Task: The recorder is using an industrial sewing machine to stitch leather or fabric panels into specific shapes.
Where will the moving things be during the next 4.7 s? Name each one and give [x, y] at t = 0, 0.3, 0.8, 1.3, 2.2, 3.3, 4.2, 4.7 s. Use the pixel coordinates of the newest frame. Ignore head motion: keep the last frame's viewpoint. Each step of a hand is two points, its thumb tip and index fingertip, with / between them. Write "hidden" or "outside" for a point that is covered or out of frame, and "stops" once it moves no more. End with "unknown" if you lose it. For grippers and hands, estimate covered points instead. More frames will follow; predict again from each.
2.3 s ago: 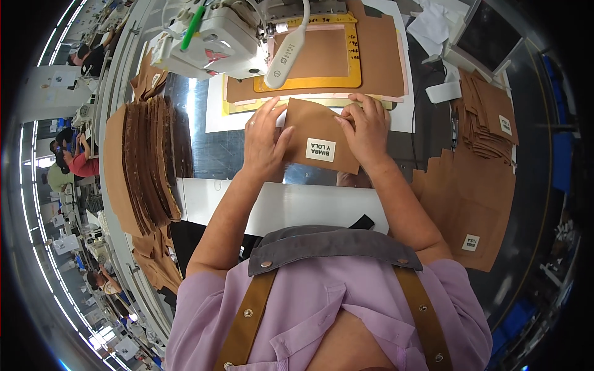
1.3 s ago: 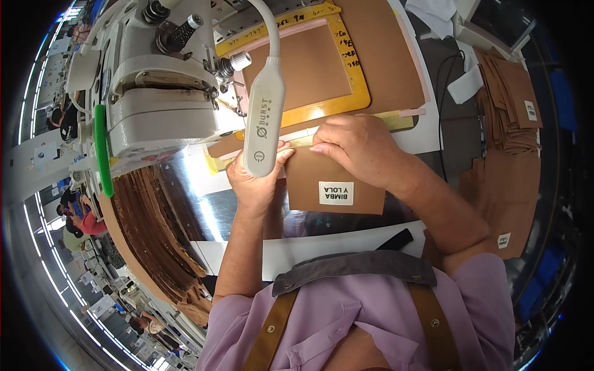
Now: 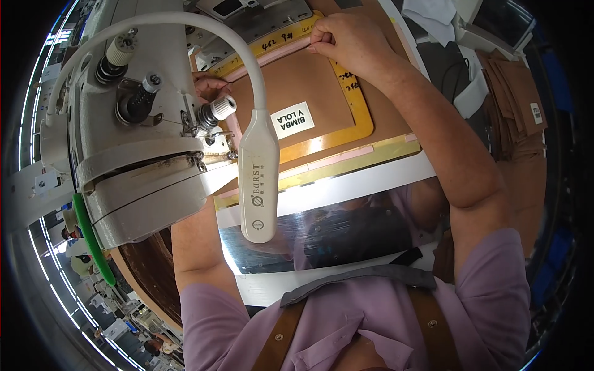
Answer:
small brown pocket piece with white label: [292, 100] [291, 98] [290, 100] [284, 109] [287, 106] hidden hidden hidden
large brown fabric panel: [385, 107] [385, 107] [385, 107] [385, 107] [363, 85] [359, 97] [352, 94] [352, 81]
left hand: [232, 101]/[234, 87] [234, 99]/[235, 84] [222, 107]/[220, 94] [219, 120]/[215, 108] [292, 166]/[262, 146] [287, 162]/[262, 142] [297, 164]/[265, 141] [299, 158]/[265, 134]
right hand: [312, 50]/[318, 45] [315, 45]/[320, 40] [323, 59]/[320, 53] [249, 121]/[245, 84] [252, 109]/[252, 76] unknown

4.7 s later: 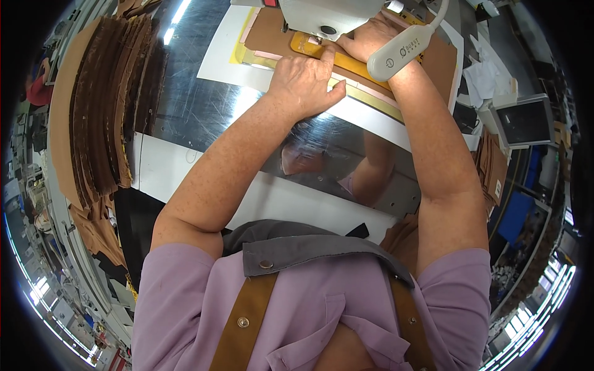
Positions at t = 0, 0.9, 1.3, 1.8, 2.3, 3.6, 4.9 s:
small brown pocket piece with white label: hidden [344, 55] [347, 66] [352, 85] [352, 96] [349, 96] [318, 84]
large brown fabric panel: [438, 67] [437, 77] [433, 91] [427, 116] [421, 127] [416, 124] [398, 110]
left hand: [339, 83]/[326, 49] [335, 101]/[325, 62] [323, 121]/[316, 80] [309, 148]/[305, 104] [319, 111]/[325, 88] [337, 99]/[344, 73] [320, 96]/[325, 61]

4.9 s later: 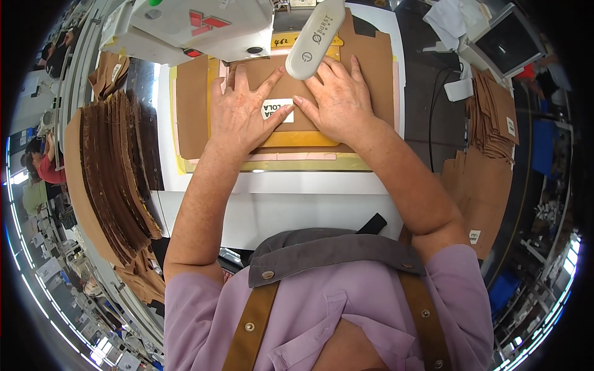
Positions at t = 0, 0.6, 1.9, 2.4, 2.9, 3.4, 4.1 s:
small brown pocket piece with white label: [283, 95] [255, 96] [232, 100] [232, 95] [228, 76] [230, 59] [233, 50]
large brown fabric panel: [373, 85] [346, 79] [313, 70] [310, 69] [308, 55] [312, 41] [318, 23]
left hand: [289, 105]/[280, 71] [270, 101]/[260, 71] [262, 103]/[269, 68] [266, 96]/[270, 65] [259, 113]/[268, 94] [263, 98]/[268, 72] [244, 88]/[240, 70]
right hand: [298, 98]/[302, 67] [283, 99]/[289, 72] [279, 144]/[275, 128] [280, 138]/[277, 123] [279, 119]/[274, 98] [287, 91]/[283, 70] [288, 71]/[284, 52]

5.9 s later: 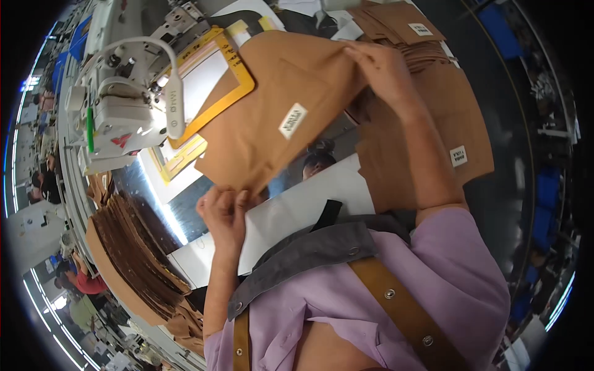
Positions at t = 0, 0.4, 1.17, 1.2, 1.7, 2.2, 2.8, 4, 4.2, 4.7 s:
small brown pocket piece with white label: [278, 111] [447, 138] stops
large brown fabric panel: [292, 107] [438, 134] [425, 131] stops
thin white backing strip: [347, 31] [347, 31] [340, 42] [340, 42] [340, 40] [339, 41] [230, 125] [227, 121] stops
left hand: [245, 193]/[237, 200] [374, 218]/[377, 203] [250, 182]/[250, 178] [250, 182]/[250, 177] [277, 141]/[276, 139] [273, 152]/[270, 147] [209, 138]/[206, 137] [232, 146]/[199, 130] stops
right hand: [348, 50]/[341, 43] [513, 132]/[515, 123] [345, 48]/[345, 44] [346, 48]/[345, 44] [346, 46]/[350, 45] [347, 44]/[347, 44] [260, 146]/[249, 117] [240, 139]/[242, 101] [241, 141]/[241, 101] [245, 133]/[248, 95]

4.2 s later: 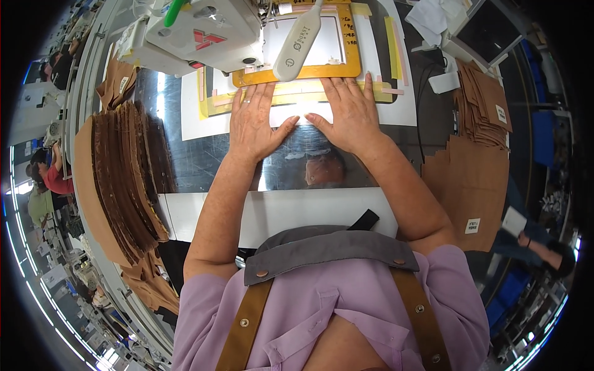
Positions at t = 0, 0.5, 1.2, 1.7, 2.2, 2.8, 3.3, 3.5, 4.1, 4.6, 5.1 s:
large brown fabric panel: [93, 190] [93, 190] [93, 190] [93, 190] [86, 184] [295, 151] [324, 157] [315, 155] [301, 163] [304, 144] [308, 91]
left hand: [296, 116]/[268, 79] [296, 114]/[268, 79] [279, 113]/[256, 84] [118, 166]/[111, 168] [98, 175]/[95, 176] [296, 223]/[297, 217] [286, 121]/[277, 95] [241, 130]/[228, 113] [239, 112]/[228, 101] [229, 93]/[223, 96] [214, 54]/[206, 51]
right hand: [308, 115]/[326, 77] [316, 110]/[336, 75] [342, 100]/[370, 68] [358, 96]/[373, 72] [361, 92]/[369, 69] [357, 97]/[317, 99] [378, 128]/[373, 118] [399, 128]/[401, 113] [358, 114]/[370, 107] [363, 85]/[376, 94] [354, 24]/[360, 29]

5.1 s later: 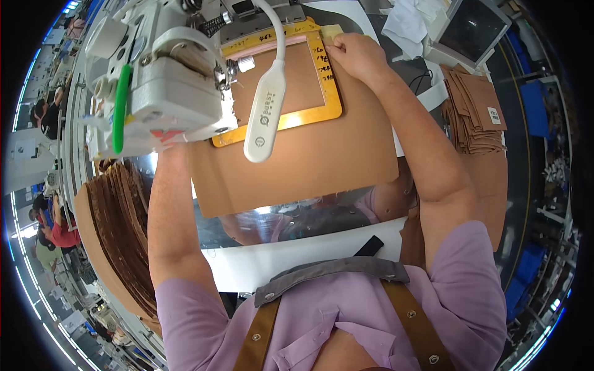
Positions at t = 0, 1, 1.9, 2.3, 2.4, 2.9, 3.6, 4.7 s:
large brown fabric panel: [292, 130] [291, 90] [270, 94] [280, 90] [280, 87] [275, 93] [285, 85] [285, 85]
left hand: [191, 103]/[184, 100] [223, 167]/[195, 143] [229, 174]/[199, 152] [225, 176]/[198, 155] [224, 177]/[197, 155] [226, 175]/[201, 156] [217, 174]/[196, 156] [258, 188]/[250, 174]
right hand: [328, 49]/[335, 52] [355, 119]/[365, 86] [363, 147]/[369, 113] [363, 147]/[373, 115] [363, 146]/[374, 114] [368, 143]/[376, 112] [380, 138]/[391, 115] [486, 127]/[488, 124]

